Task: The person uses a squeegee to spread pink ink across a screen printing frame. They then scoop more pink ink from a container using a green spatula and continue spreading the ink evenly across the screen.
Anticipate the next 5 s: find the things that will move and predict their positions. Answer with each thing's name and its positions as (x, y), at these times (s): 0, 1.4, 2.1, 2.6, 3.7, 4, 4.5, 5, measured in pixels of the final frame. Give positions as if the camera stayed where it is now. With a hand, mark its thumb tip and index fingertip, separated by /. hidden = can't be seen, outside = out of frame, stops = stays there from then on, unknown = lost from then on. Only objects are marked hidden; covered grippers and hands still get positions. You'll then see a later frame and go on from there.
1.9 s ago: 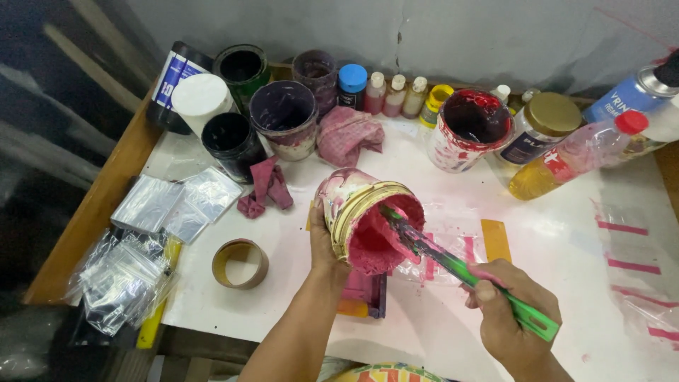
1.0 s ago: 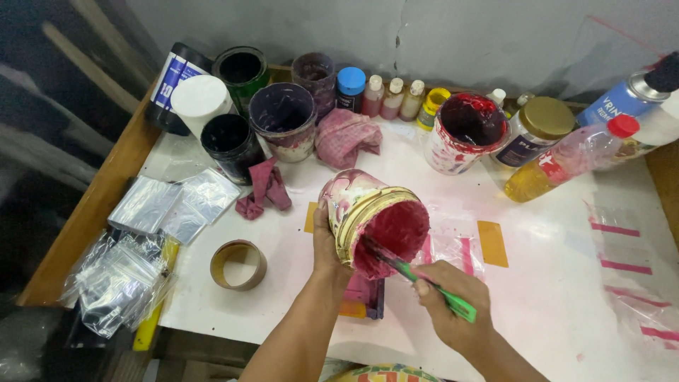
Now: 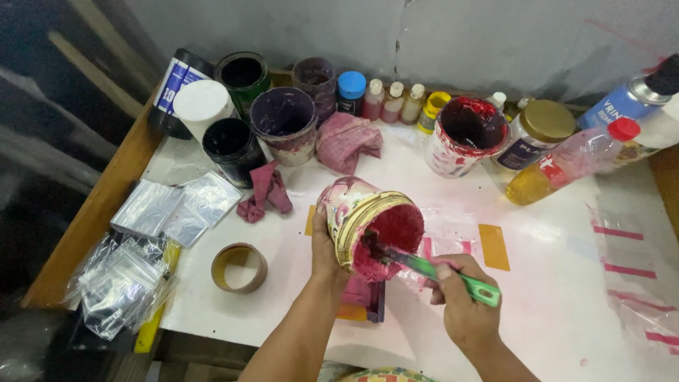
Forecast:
right hand: (443, 267)/(432, 263) (453, 263)/(441, 258) (432, 270)/(424, 266) (437, 267)/(428, 261) (439, 265)/(428, 258) (437, 264)/(424, 258) (434, 259)/(423, 255) (431, 266)/(418, 264)

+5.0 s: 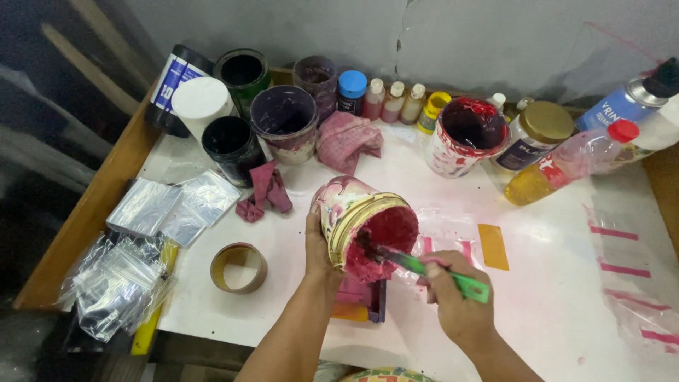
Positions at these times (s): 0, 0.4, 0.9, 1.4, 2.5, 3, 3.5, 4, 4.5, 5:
green-handled spatula: (417, 266) (427, 256) (432, 250) (429, 261) (429, 262) (429, 263) (430, 257) (435, 266) (405, 283) (421, 260)
left hand: (319, 202)/(345, 197) (319, 204)/(342, 197) (319, 204)/(340, 193) (320, 204)/(347, 195) (321, 205)/(345, 198) (322, 204)/(347, 196) (321, 205)/(342, 197) (318, 206)/(342, 198) (324, 209)/(330, 201) (319, 208)/(342, 200)
right hand: (433, 266)/(420, 263) (436, 263)/(427, 254) (450, 254)/(441, 248) (449, 265)/(439, 259) (439, 264)/(429, 261) (437, 271)/(431, 261) (441, 265)/(433, 257) (453, 282)/(446, 268) (409, 298)/(405, 287) (444, 261)/(435, 259)

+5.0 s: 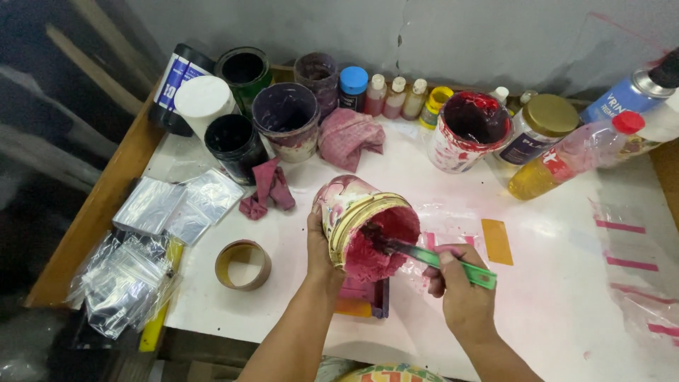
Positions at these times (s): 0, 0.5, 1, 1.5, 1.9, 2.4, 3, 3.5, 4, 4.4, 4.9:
cream tub of pink ink: (367, 227) (366, 224) (367, 223) (367, 223) (370, 226) (370, 226) (372, 228) (359, 223) (339, 216) (354, 194) (353, 191)
green-handled spatula: (423, 256) (446, 261) (453, 264) (454, 265) (412, 269) (430, 257) (421, 270) (444, 260) (447, 259) (450, 225) (456, 209)
left hand: (321, 205)/(344, 197) (320, 203)/(344, 194) (322, 201)/(345, 195) (321, 202)/(345, 196) (320, 204)/(344, 195) (325, 203)/(352, 198) (328, 206)/(352, 201) (314, 204)/(336, 194) (290, 203)/(317, 189) (301, 178)/(333, 165) (305, 178)/(331, 165)
right hand: (447, 256)/(437, 254) (472, 270)/(461, 265) (478, 271)/(467, 263) (478, 273)/(467, 265) (421, 280)/(416, 266) (437, 267)/(434, 256) (429, 272)/(422, 268) (474, 267)/(461, 263) (479, 270)/(471, 263) (480, 232)/(471, 229) (512, 218)/(500, 219)

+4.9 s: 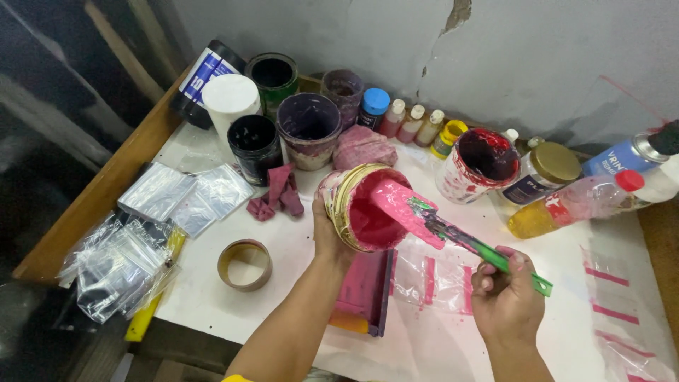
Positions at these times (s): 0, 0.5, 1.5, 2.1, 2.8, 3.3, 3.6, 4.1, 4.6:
cream tub of pink ink: (366, 207) (366, 214) (326, 207) (318, 214) (319, 216) (317, 218) (314, 219) (313, 218) (358, 210)
green-handled spatula: (462, 239) (446, 259) (456, 241) (426, 263) (413, 268) (404, 275) (396, 280) (426, 270) (417, 228)
left hand: (322, 188)/(348, 179) (319, 196)/(341, 184) (278, 198)/(304, 182) (267, 204)/(294, 186) (270, 205)/(298, 189) (267, 207)/(295, 190) (264, 209)/(292, 190) (266, 210)/(292, 194) (307, 192)/(335, 182)
right hand: (515, 255)/(503, 254) (476, 270)/(467, 265) (508, 261)/(499, 260) (463, 269)/(453, 269) (443, 276)/(437, 273) (430, 285)/(425, 279) (419, 292)/(417, 281) (465, 278)/(456, 272) (457, 239)/(457, 217)

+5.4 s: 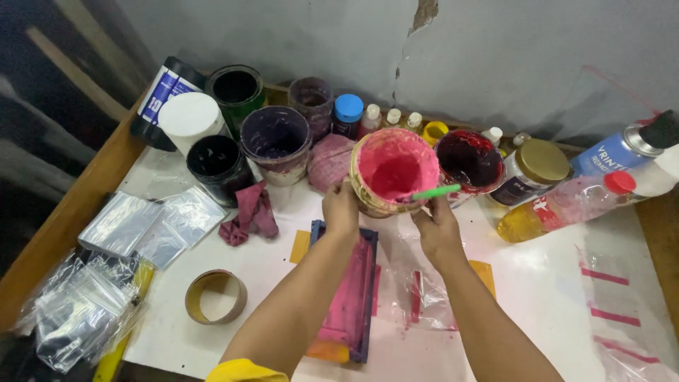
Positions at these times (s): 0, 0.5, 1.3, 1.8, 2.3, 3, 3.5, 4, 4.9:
small orange squeegee: (329, 350) (329, 350) (329, 350) (331, 330) (359, 258) (357, 248) (355, 248) (351, 247) (351, 253)
left hand: (353, 179)/(354, 184) (359, 192)/(361, 186) (301, 327)/(300, 314) (303, 343)/(298, 321) (319, 351)/(313, 321) (323, 351)/(313, 301) (318, 351)/(309, 297) stops
right hand: (414, 209)/(423, 180) (416, 218)/(416, 196) (342, 357)/(346, 330) (336, 331)/(337, 336) (355, 262)/(359, 258) (355, 251)/(360, 252) (356, 251)/(357, 248) (352, 248)/(354, 250) (353, 258)/(356, 259)

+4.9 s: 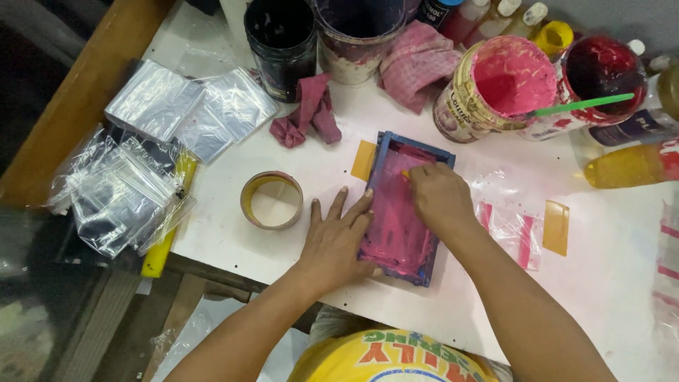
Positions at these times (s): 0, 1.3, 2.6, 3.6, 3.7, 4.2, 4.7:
small orange squeegee: (412, 176) (401, 221) (411, 174) (397, 238) (394, 246) (423, 174) (417, 175)
right hand: (415, 181)/(416, 183) (405, 228)/(403, 225) (415, 183)/(415, 182) (400, 244)/(398, 242) (400, 246)/(394, 243) (418, 180)/(425, 180) (414, 181)/(423, 184)

